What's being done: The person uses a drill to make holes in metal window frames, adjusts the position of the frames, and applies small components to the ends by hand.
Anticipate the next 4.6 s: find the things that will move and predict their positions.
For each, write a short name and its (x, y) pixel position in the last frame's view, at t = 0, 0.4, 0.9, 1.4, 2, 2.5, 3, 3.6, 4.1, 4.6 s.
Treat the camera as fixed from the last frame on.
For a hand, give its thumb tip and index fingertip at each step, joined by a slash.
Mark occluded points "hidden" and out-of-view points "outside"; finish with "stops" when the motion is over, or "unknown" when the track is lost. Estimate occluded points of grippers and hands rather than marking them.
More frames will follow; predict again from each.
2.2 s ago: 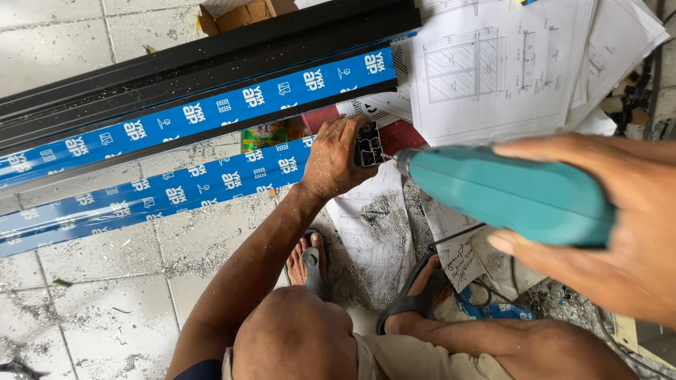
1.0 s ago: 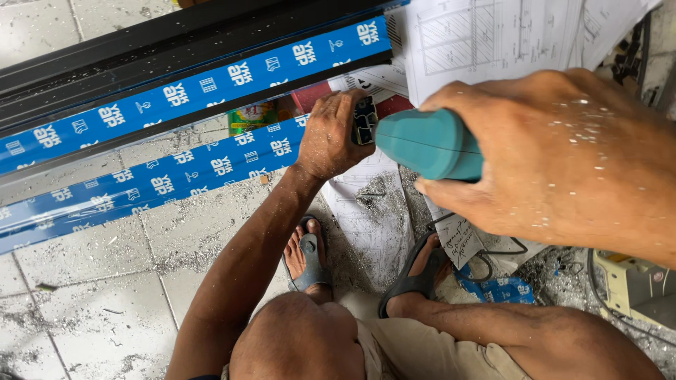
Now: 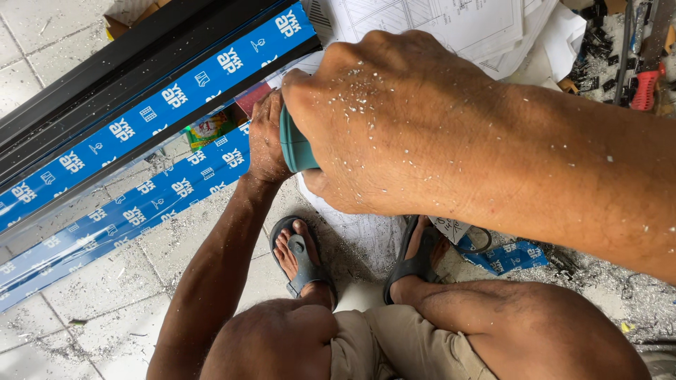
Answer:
teal electric drill: (298, 142) (301, 141) (308, 136) (308, 136) (306, 139) (300, 139) (286, 124) (266, 107) (261, 108) (259, 103)
short hollow aluminium profile piece with yellow tape: hidden hidden (295, 116) (296, 116) (296, 117) (299, 116) (301, 117) (307, 124) (306, 126) (302, 129)
left hand: (314, 123)/(295, 91) (312, 121)/(297, 87) (320, 125)/(299, 89) (318, 125)/(300, 89) (321, 130)/(300, 91) (324, 136)/(298, 90) (328, 131)/(300, 88) (331, 131)/(291, 80) stops
right hand: (318, 168)/(321, 106) (312, 181)/(326, 103) (321, 169)/(341, 112) (324, 171)/(339, 109) (330, 169)/(347, 115) (327, 165)/(324, 130) (311, 167)/(337, 125) (296, 148)/(321, 120) (289, 147)/(308, 108) (283, 131)/(313, 107)

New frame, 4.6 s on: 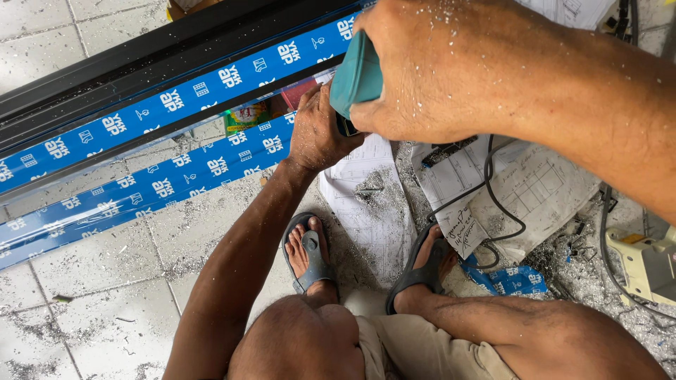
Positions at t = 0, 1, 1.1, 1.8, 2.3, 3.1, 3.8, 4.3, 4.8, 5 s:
teal electric drill: (356, 76) (358, 77) (358, 77) (356, 78) (355, 79) (355, 80) (371, 62) (531, 227) (523, 218) (500, 230)
left hand: (372, 129)/(343, 77) (371, 128)/(344, 72) (371, 129)/(343, 70) (371, 128)/(341, 72) (370, 129)/(341, 70) (369, 128)/(338, 70) (361, 128)/(339, 68) (360, 131)/(344, 86) stops
right hand: (372, 104)/(404, 86) (376, 102)/(403, 87) (375, 99)/(405, 89) (376, 100)/(405, 82) (377, 110)/(400, 91) (372, 115)/(388, 85) (400, 108)/(415, 78) (557, 334)/(562, 213) (521, 272)/(539, 184) (516, 294)/(514, 200)

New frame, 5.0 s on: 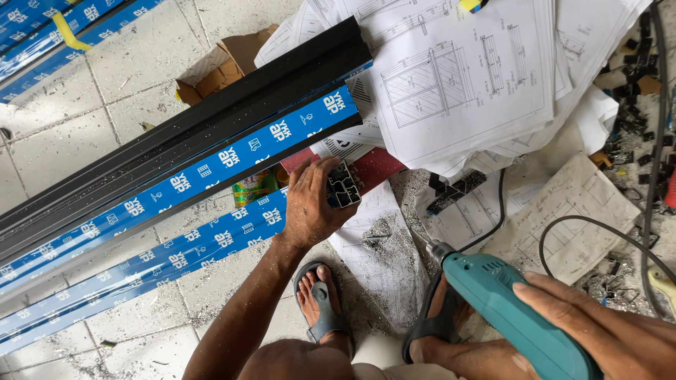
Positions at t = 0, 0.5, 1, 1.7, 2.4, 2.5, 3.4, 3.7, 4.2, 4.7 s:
teal electric drill: (507, 308) (504, 306) (505, 308) (492, 288) (439, 253) (438, 251) (432, 248) stops
short hollow aluminium profile piece with yellow tape: (342, 186) (340, 184) (302, 162) (304, 163) (303, 167) (303, 167) (364, 205) (376, 217) (393, 184) (385, 162)
long black window frame profile with blue film: (177, 259) (177, 259) (177, 259) (177, 259) (177, 259) (177, 259) (177, 259) (177, 259) (183, 259) (188, 269)
left hand: (357, 199)/(338, 163) (349, 203)/(333, 160) (315, 185)/(289, 139) (320, 186)/(292, 140) (315, 189)/(291, 141) (316, 189)/(290, 141) (375, 225)/(363, 177) (380, 253)/(367, 185) (282, 224)/(258, 201) (280, 234)/(274, 218)
right hand: outside/(516, 283) outside/(514, 289) outside/(515, 286) (516, 323)/(509, 253) (452, 243)/(442, 235) (453, 242)/(443, 236) (394, 224)/(390, 180) (386, 214)/(379, 197) (401, 186)/(397, 169) (394, 173)/(390, 152)

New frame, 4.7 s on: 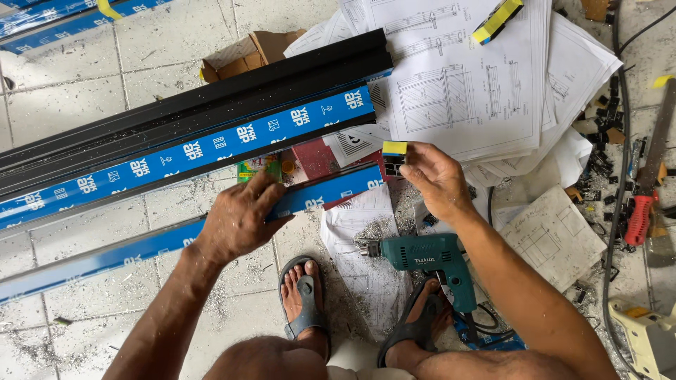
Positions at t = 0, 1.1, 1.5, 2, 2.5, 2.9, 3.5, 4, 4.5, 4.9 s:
teal electric drill: (425, 254) (425, 254) (425, 254) (425, 254) (426, 254) (425, 252) (423, 255) (441, 261) (503, 275) (515, 261)
short hollow aluminium profile piece with yellow tape: (394, 159) (365, 182) stops
left hand: (287, 213)/(286, 194) (339, 216)/(321, 188) (364, 201)/(354, 155) (370, 203)/(357, 152) (365, 203)/(355, 160) stops
right hand: (402, 170)/(400, 151) (385, 209)/(370, 170) (376, 201)/(371, 154) (430, 231)/(446, 203) (444, 259)/(451, 248) (440, 253)/(447, 247) (431, 249)/(442, 247) (462, 270)/(461, 255) (542, 280)/(510, 260) (547, 277)/(525, 253)

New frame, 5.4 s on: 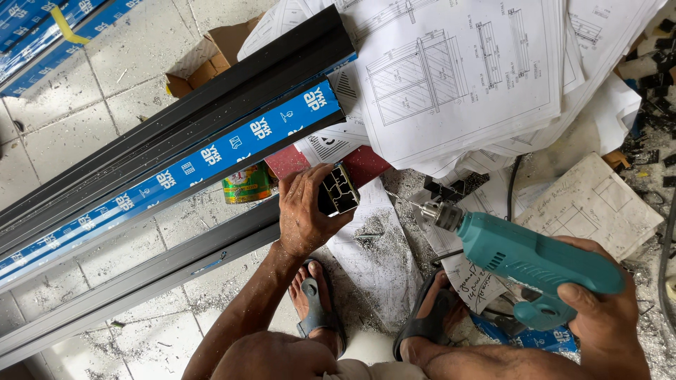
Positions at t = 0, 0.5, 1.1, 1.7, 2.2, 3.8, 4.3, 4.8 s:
teal electric drill: (530, 260) (536, 262) (531, 264) (522, 262) (414, 299) (407, 245) (406, 230) (416, 231)
right hand: (565, 285)/(557, 240) (558, 293)/(568, 242) (550, 301)/(564, 247) (538, 313)/(550, 232) (428, 332)/(434, 252) (325, 231)/(329, 233) (334, 232)/(322, 244) (348, 236)/(335, 235)

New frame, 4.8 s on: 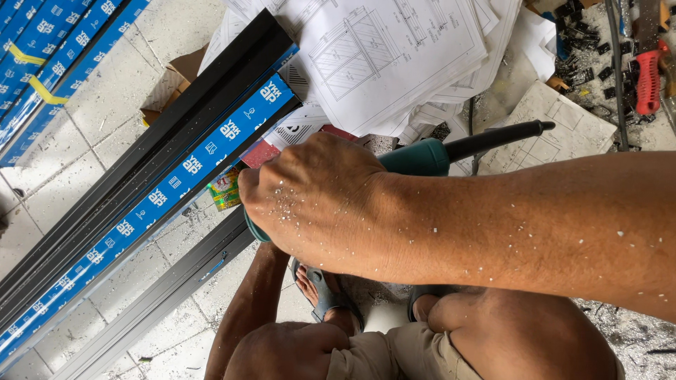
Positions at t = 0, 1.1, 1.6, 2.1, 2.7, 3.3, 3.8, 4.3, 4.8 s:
teal electric drill: (354, 179) (357, 173) (356, 170) (353, 170) (352, 167) (353, 165) (354, 167) (354, 164) (351, 162)
right hand: (294, 195)/(283, 198) (300, 200)/(272, 174) (295, 202)/(280, 191) (301, 201)/(278, 195) (297, 204)/(272, 193) (299, 203)/(271, 192) (300, 205)/(272, 194) (305, 204)/(275, 195) (307, 197)/(279, 187)

